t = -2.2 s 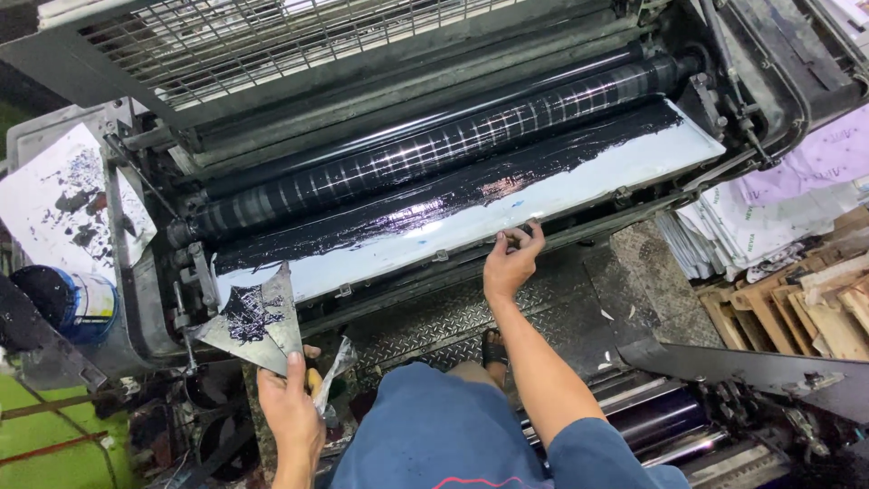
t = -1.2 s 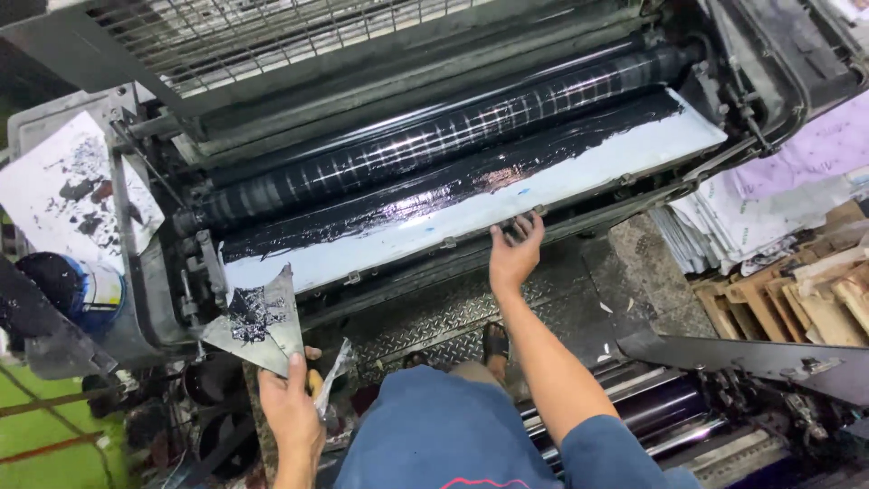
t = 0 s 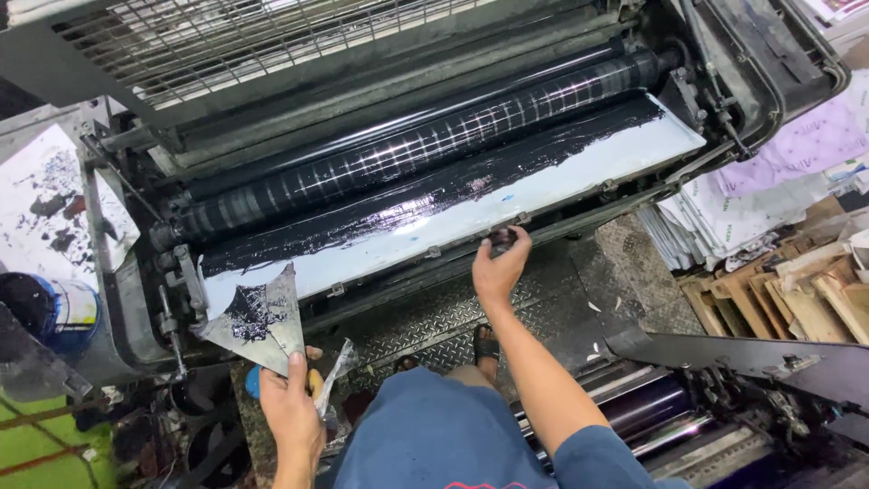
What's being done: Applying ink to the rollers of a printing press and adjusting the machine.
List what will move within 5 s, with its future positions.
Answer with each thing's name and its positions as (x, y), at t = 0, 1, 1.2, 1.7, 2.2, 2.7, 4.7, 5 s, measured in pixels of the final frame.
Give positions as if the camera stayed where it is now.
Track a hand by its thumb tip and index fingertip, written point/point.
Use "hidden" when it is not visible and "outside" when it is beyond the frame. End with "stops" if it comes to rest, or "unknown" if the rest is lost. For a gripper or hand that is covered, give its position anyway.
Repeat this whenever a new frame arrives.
ink-stained triangular scraper: (263, 323) (256, 324) (256, 322) (239, 318) (267, 296) (276, 297) (12, 223) (32, 237)
crumpled wad of clear tape: (334, 374) (333, 372) (333, 371) (337, 343) (340, 322) (343, 314) (471, 253) (393, 278)
left hand: (295, 356)/(296, 350) (293, 356)/(294, 352) (290, 355)/(293, 352) (296, 338)/(294, 346) (316, 315)/(312, 318) (328, 310)/(325, 311) (14, 247)/(30, 255) outside
right hand: (488, 240)/(510, 226) (484, 244)/(484, 227) (438, 301)/(428, 288) (446, 289)/(453, 255) (383, 344)/(366, 303) (374, 325)/(347, 316) (482, 271)/(480, 246) (398, 293)/(410, 269)

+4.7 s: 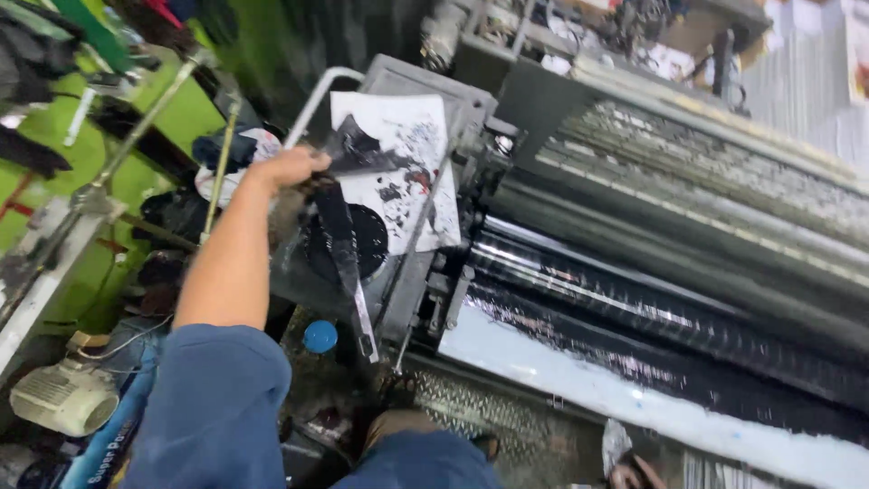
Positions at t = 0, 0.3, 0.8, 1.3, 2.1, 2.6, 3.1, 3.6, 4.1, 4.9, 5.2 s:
ink-stained triangular scraper: (353, 151) (366, 188) stops
crumpled wad of clear tape: (616, 446) (610, 474) (609, 487) outside outside outside outside outside outside outside outside
left hand: (326, 158)/(320, 164) (310, 153)/(307, 160) outside outside outside outside outside outside outside/(458, 488) outside outside
right hand: (618, 472)/(630, 447) outside/(632, 482) outside outside outside outside outside (584, 468)/(603, 446) (581, 457)/(603, 446) (594, 444)/(595, 448) (591, 441)/(594, 445)

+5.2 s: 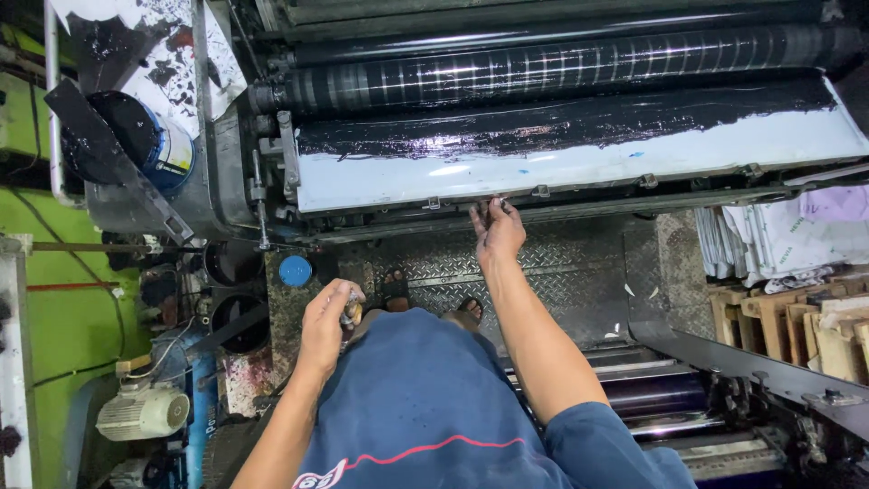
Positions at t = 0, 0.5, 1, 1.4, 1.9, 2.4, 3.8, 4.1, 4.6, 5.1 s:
crumpled wad of clear tape: (352, 310) (359, 305) (351, 297) (355, 289) (356, 293) (357, 288) (367, 279) (374, 277) (379, 269) (384, 274)
short strip of clear tape: hidden hidden hidden hidden hidden hidden (497, 207) (497, 208) (487, 211) (467, 216)
left hand: (344, 283)/(361, 300) (352, 282)/(369, 298) (337, 268)/(362, 296) (373, 286)/(371, 265) (374, 281)/(376, 288) (373, 276)/(377, 284) (386, 274)/(387, 279) (394, 276)/(394, 270) (397, 270)/(392, 250) (398, 277)/(376, 259)
right hand: (497, 198)/(501, 201) (494, 198)/(493, 200) (487, 212)/(514, 205) (486, 205)/(505, 204) (486, 202)/(502, 203) (488, 209)/(496, 208) (494, 205)/(498, 208) (496, 208)/(500, 210) (483, 218)/(487, 214) (468, 230)/(465, 226)

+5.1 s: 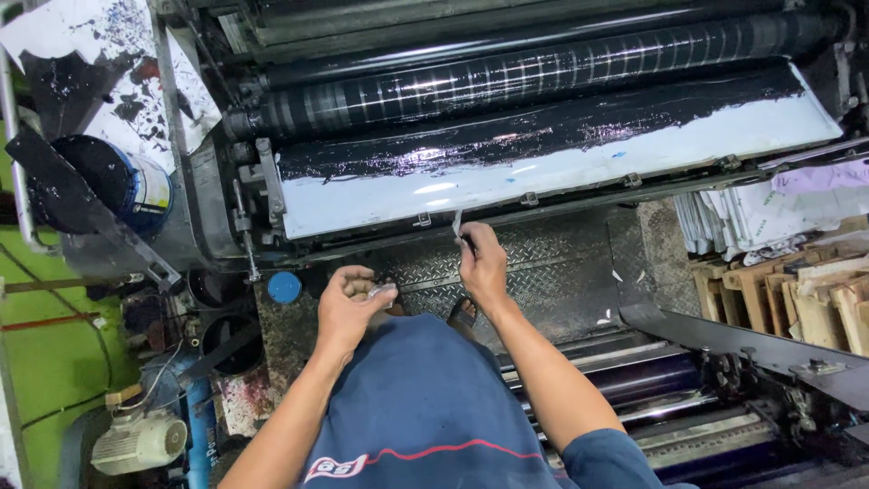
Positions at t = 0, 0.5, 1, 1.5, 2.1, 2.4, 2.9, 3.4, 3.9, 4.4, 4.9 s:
crumpled wad of clear tape: (379, 291) (386, 288) (383, 285) (400, 293) (397, 297) (358, 304) (335, 325) (336, 317) stops
short strip of clear tape: (458, 225) (448, 233) (404, 300) hidden hidden hidden hidden hidden hidden hidden hidden
left hand: (393, 294)/(369, 276) (381, 283)/(374, 280) (375, 271)/(371, 271) (395, 285)/(392, 289) (402, 321)/(391, 292) (358, 306)/(354, 289) (334, 320)/(325, 306) (335, 311)/(328, 298) stops
right hand: (460, 239)/(456, 236) (455, 249)/(449, 248) (414, 321)/(415, 302) (400, 296)/(415, 267) (400, 300)/(407, 275) (392, 270)/(385, 247) (370, 236)/(384, 227) (376, 230)/(382, 231) (370, 241)/(372, 238) (381, 232)/(396, 227) (379, 230)/(379, 229)

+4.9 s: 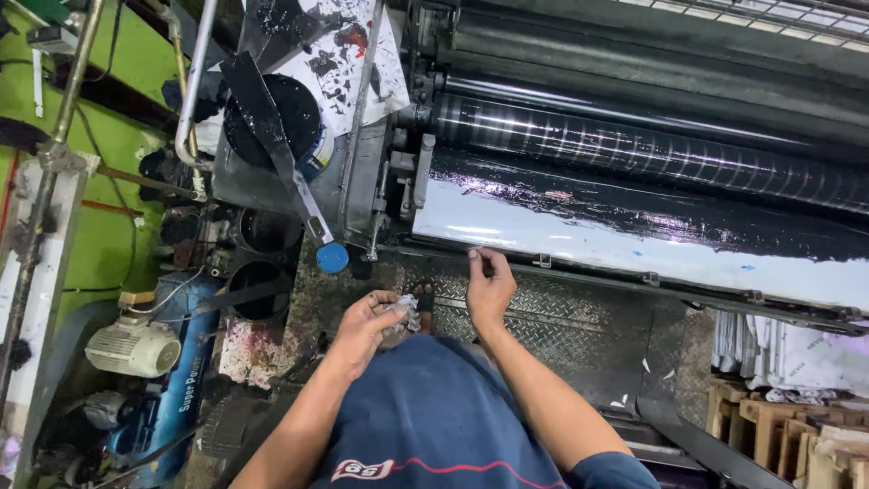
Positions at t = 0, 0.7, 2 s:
right hand: (471, 254)/(471, 253) (458, 259)/(458, 259) (440, 251)/(440, 266)

